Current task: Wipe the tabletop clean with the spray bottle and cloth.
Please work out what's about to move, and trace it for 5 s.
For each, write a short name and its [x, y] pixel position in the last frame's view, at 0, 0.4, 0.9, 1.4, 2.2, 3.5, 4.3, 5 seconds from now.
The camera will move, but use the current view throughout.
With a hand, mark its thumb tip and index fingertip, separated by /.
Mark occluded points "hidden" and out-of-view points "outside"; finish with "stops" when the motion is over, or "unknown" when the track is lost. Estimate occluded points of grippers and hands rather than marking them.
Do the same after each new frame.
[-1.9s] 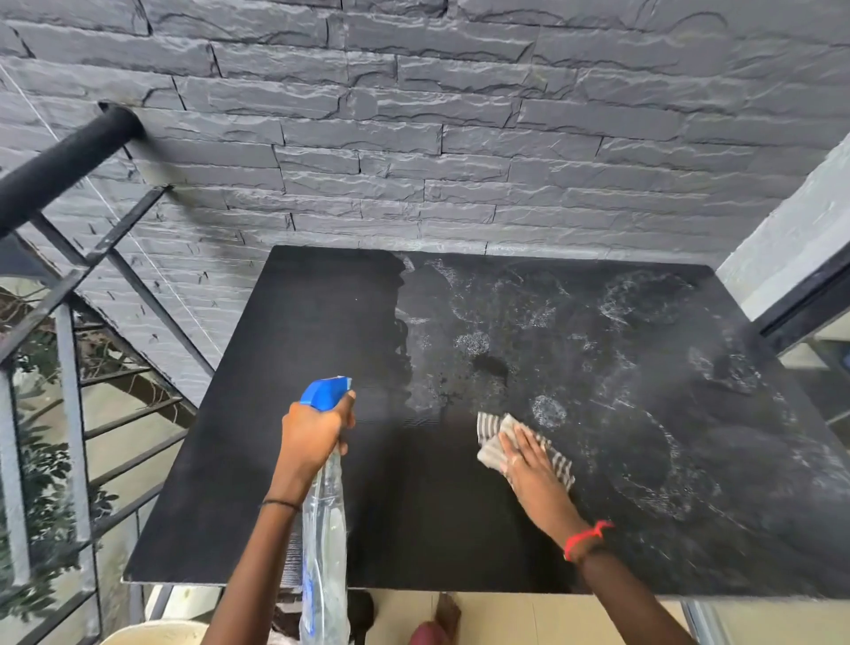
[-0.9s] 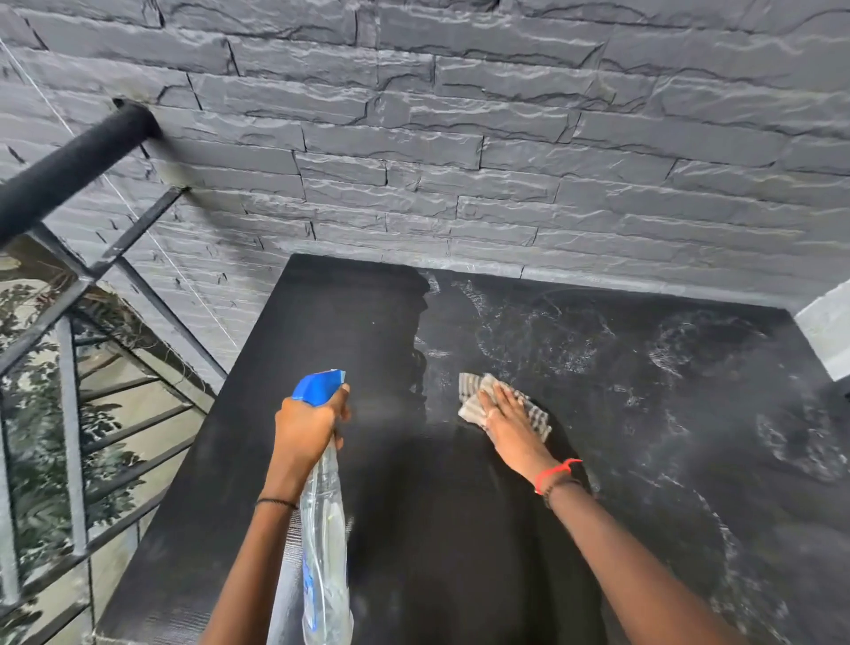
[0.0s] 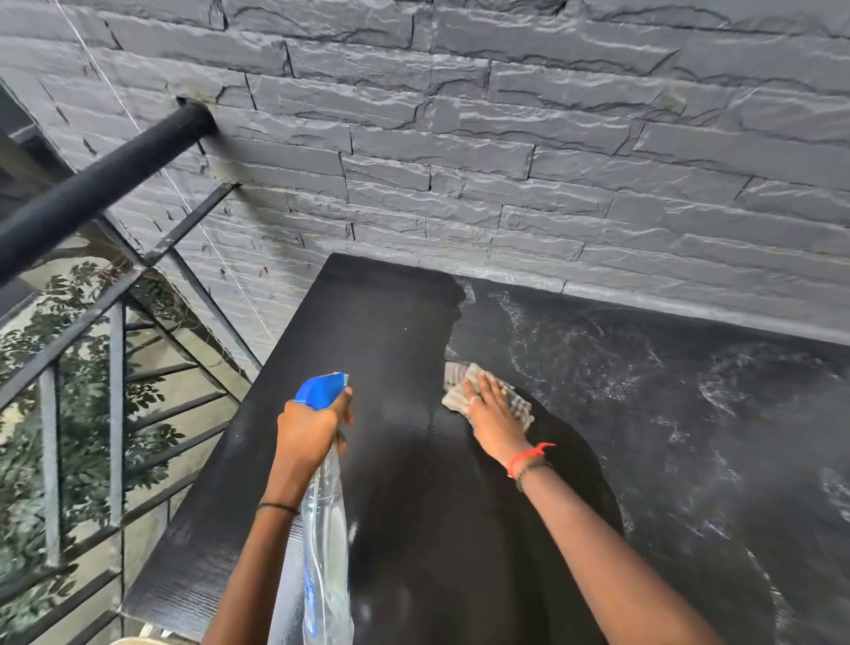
clear spray bottle with blue nozzle: [324, 511] [330, 495] [366, 480] [404, 441] [425, 418] [417, 468] [391, 400] [373, 378]
striped cleaning cloth: [485, 395] [443, 494] [499, 392] [515, 479] [547, 433] [550, 426] [478, 407] [476, 319]
left hand: [346, 389]/[346, 410] [351, 376]/[349, 397] [387, 365]/[387, 382] [437, 336]/[433, 358] [456, 325]/[448, 343] [449, 361]/[447, 381] [418, 307]/[416, 324] [399, 292]/[397, 306]
right hand: [481, 406]/[469, 369] [451, 569]/[425, 516] [492, 405]/[479, 370] [526, 564]/[497, 499] [534, 441]/[533, 402] [542, 435]/[538, 399] [469, 447]/[454, 405] [471, 330]/[460, 305]

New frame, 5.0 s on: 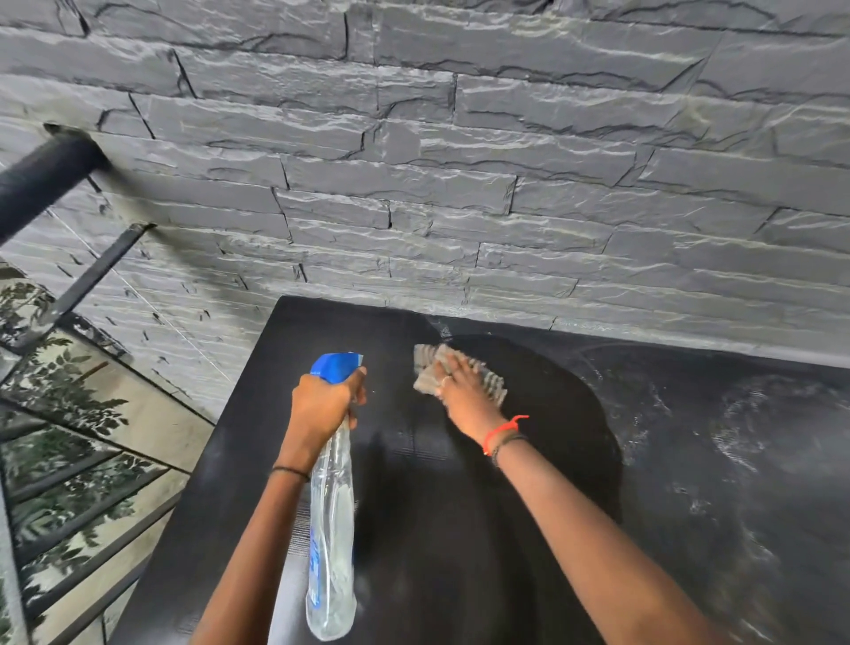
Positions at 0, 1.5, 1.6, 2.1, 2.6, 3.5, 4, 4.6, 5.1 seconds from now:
clear spray bottle with blue nozzle: [332, 493] [334, 453] [328, 454] [323, 456] [376, 462] [525, 470] [607, 489] [576, 571] [517, 527]
striped cleaning cloth: [457, 374] [468, 341] [425, 335] [494, 346] [600, 427] [647, 489] [646, 488] [648, 491] [719, 421]
left hand: [360, 368]/[358, 389] [360, 340]/[357, 355] [353, 343]/[350, 361] [352, 342]/[349, 358] [414, 347]/[409, 371] [571, 359]/[566, 378] [687, 386]/[671, 409] [654, 455]/[635, 473] [554, 405]/[548, 419]
right hand: [453, 389]/[437, 357] [459, 346]/[447, 318] [416, 343]/[399, 319] [487, 347]/[478, 324] [594, 443]/[579, 404] [642, 505]/[621, 454] [648, 509]/[621, 456] [647, 507]/[621, 459] [705, 420]/[698, 391]

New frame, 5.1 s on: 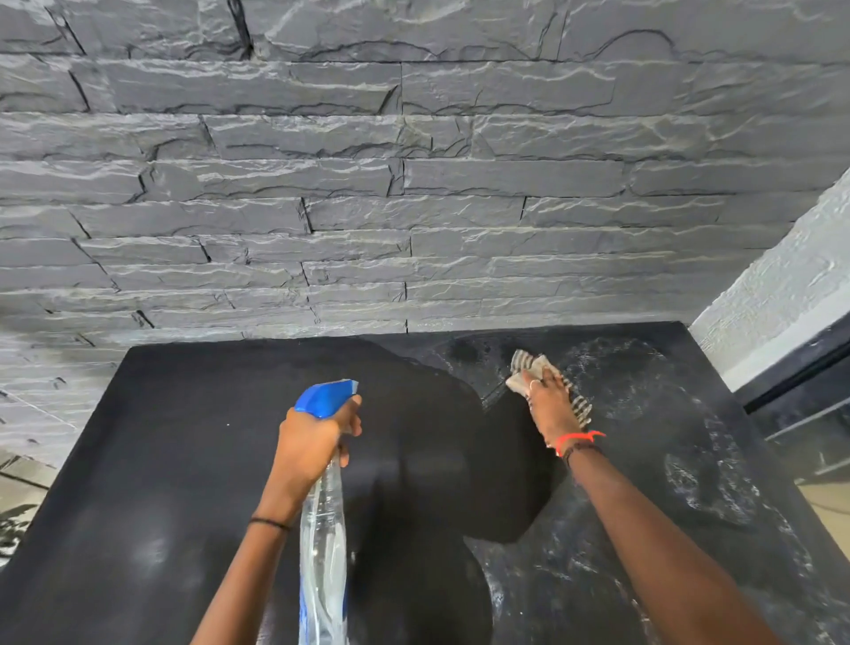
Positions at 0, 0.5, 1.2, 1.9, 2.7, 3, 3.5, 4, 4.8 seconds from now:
clear spray bottle with blue nozzle: [323, 520] [322, 492] [288, 470] [268, 468] [306, 501] [322, 577] outside outside outside
striped cleaning cloth: [547, 386] [458, 426] [402, 354] [534, 360] [525, 455] [490, 422] [549, 493] [551, 475] [534, 502]
left hand: [355, 397]/[353, 412] [339, 372]/[338, 389] [314, 362]/[310, 375] [300, 361]/[297, 375] [340, 375]/[335, 403] [354, 427]/[350, 460] [406, 504]/[406, 547] [465, 622]/outside outside
right hand: [536, 387]/[530, 363] [461, 443]/[431, 415] [389, 361]/[379, 347] [528, 362]/[524, 347] [511, 470]/[494, 443] [478, 421]/[466, 396] [554, 508]/[517, 475] [561, 488]/[522, 452] [536, 513]/[500, 477]

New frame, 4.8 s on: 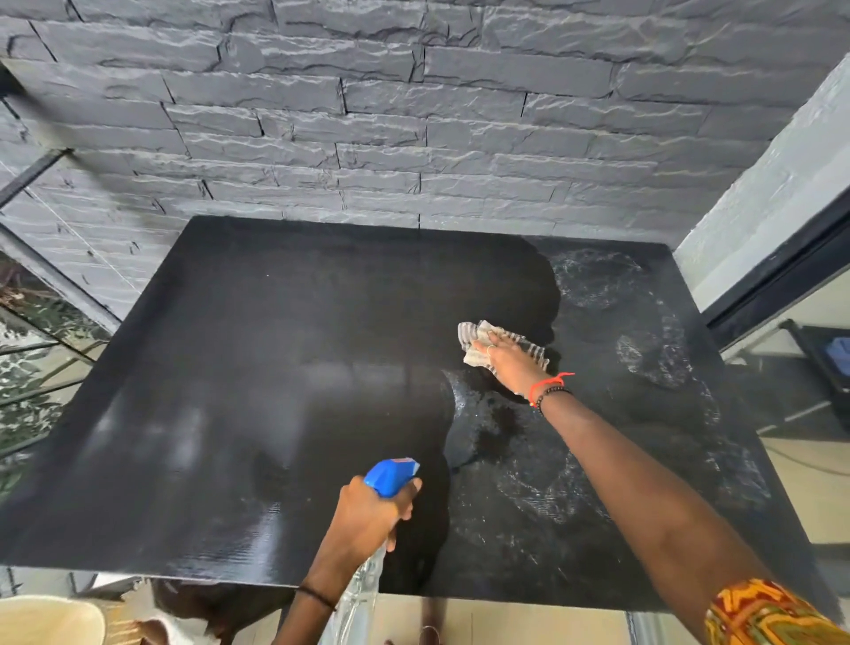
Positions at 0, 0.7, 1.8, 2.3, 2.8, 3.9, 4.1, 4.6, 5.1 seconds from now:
clear spray bottle with blue nozzle: [365, 579] [339, 562] [308, 598] [343, 595] [394, 595] [540, 559] [555, 552] [584, 551] [633, 564]
striped cleaning cloth: [501, 347] [523, 423] [412, 541] [508, 496] [590, 568] [592, 537] [655, 579] [697, 575] [741, 571]
left hand: [415, 478]/[416, 478] [384, 451]/[379, 467] [359, 461]/[351, 495] [400, 457]/[393, 487] [454, 464]/[445, 495] [589, 446]/[583, 475] [608, 444]/[601, 471] [630, 431]/[622, 460] [729, 467]/[696, 479]
right hand: [501, 354]/[477, 328] [523, 430]/[498, 399] [415, 579]/[400, 576] [500, 504]/[476, 472] [594, 585]/[558, 536] [592, 580]/[583, 577] [647, 611]/[633, 619] unknown

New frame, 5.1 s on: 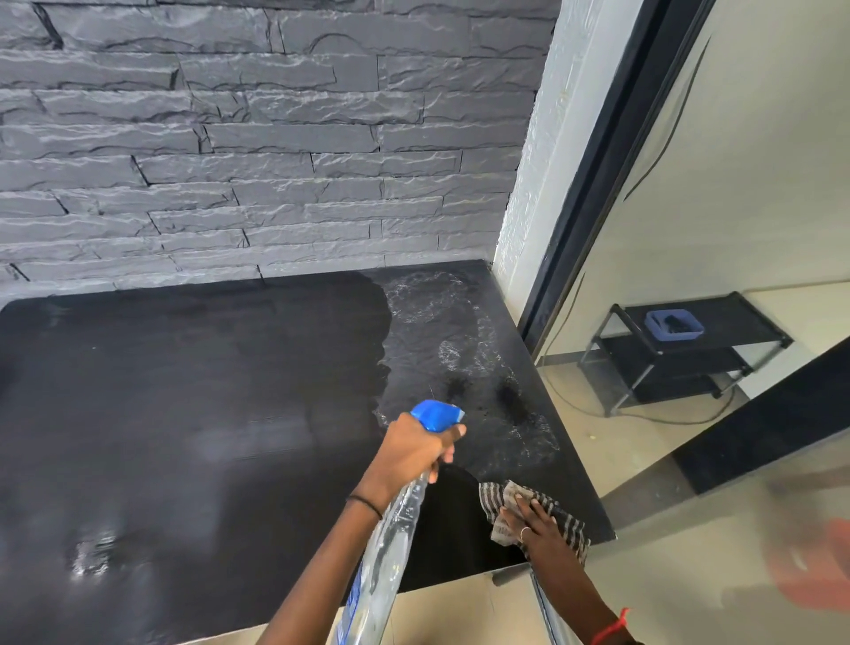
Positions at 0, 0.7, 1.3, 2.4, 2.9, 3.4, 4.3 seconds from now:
clear spray bottle with blue nozzle: [394, 529] [373, 528] [352, 501] [329, 486] [303, 463] [290, 442] [368, 411]
striped cleaning cloth: [533, 517] [503, 441] [553, 438] [441, 402] [529, 430] [393, 422] [511, 406]
left hand: [461, 427]/[448, 443] [422, 421]/[416, 441] [387, 391]/[383, 412] [354, 373]/[352, 394] [327, 353]/[326, 371] [317, 340]/[314, 358] [403, 327]/[398, 343]
right hand: [513, 623]/[495, 547] [492, 447]/[471, 420] [545, 448]/[528, 422] [433, 408]/[415, 393] [519, 444]/[505, 425] [393, 448]/[376, 445] [511, 416]/[493, 382]

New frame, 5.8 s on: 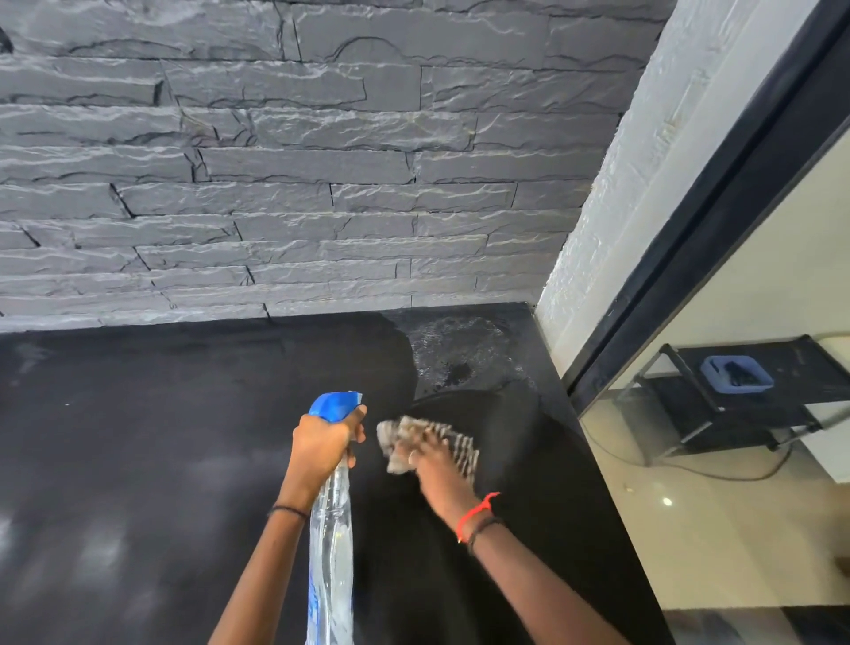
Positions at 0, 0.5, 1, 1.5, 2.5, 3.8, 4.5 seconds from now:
clear spray bottle with blue nozzle: [332, 528] [325, 501] [296, 489] [294, 478] [345, 448] [431, 413] [356, 418]
striped cleaning cloth: [426, 446] [551, 456] [423, 412] [552, 420] [531, 449] [540, 410] [460, 328]
left hand: [362, 408]/[358, 432] [354, 393]/[351, 413] [326, 385]/[323, 402] [322, 369]/[320, 389] [378, 348]/[375, 364] [465, 320]/[461, 334] [368, 325]/[366, 341]
right hand: [416, 456]/[400, 435] [542, 459]/[528, 433] [414, 419]/[398, 402] [553, 423]/[543, 400] [525, 464]/[508, 435] [536, 423]/[522, 387] [450, 329]/[439, 316]

